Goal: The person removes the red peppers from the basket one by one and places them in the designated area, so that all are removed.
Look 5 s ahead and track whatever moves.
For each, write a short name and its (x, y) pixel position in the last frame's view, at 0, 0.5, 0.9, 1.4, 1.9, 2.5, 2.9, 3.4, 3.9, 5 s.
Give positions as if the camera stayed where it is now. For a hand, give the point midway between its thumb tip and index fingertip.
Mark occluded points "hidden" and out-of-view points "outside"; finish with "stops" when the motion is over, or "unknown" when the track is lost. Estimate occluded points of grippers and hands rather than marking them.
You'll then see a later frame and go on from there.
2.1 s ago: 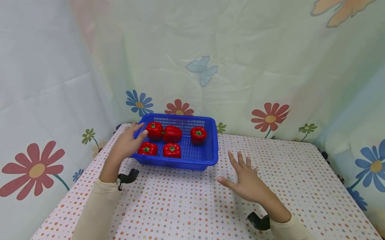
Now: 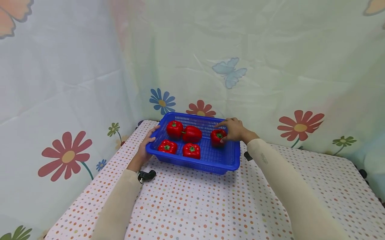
red bell pepper: hidden (218, 137) (218, 138) (218, 137) (222, 127) (253, 133) (253, 141) stops

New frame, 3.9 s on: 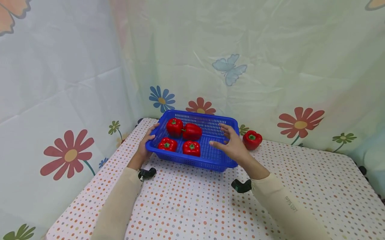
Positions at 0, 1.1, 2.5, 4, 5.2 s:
red bell pepper: (191, 149) (189, 146) (274, 132) (279, 142) (279, 142)
right hand: (225, 133) (197, 147) (286, 128) (260, 124) (183, 142)

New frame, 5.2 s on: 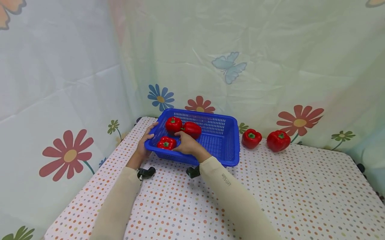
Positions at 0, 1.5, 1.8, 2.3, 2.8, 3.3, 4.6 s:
red bell pepper: (167, 143) (169, 137) (169, 136) (182, 133) (224, 127) (285, 125) (305, 146)
right hand: (182, 141) (179, 136) (178, 133) (191, 129) (236, 124) (299, 122) (322, 141)

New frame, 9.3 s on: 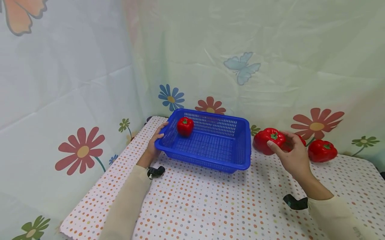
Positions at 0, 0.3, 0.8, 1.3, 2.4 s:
red bell pepper: (268, 141) (265, 153) (262, 161) stops
right hand: (284, 137) (278, 149) (275, 155) (255, 131) (198, 119)

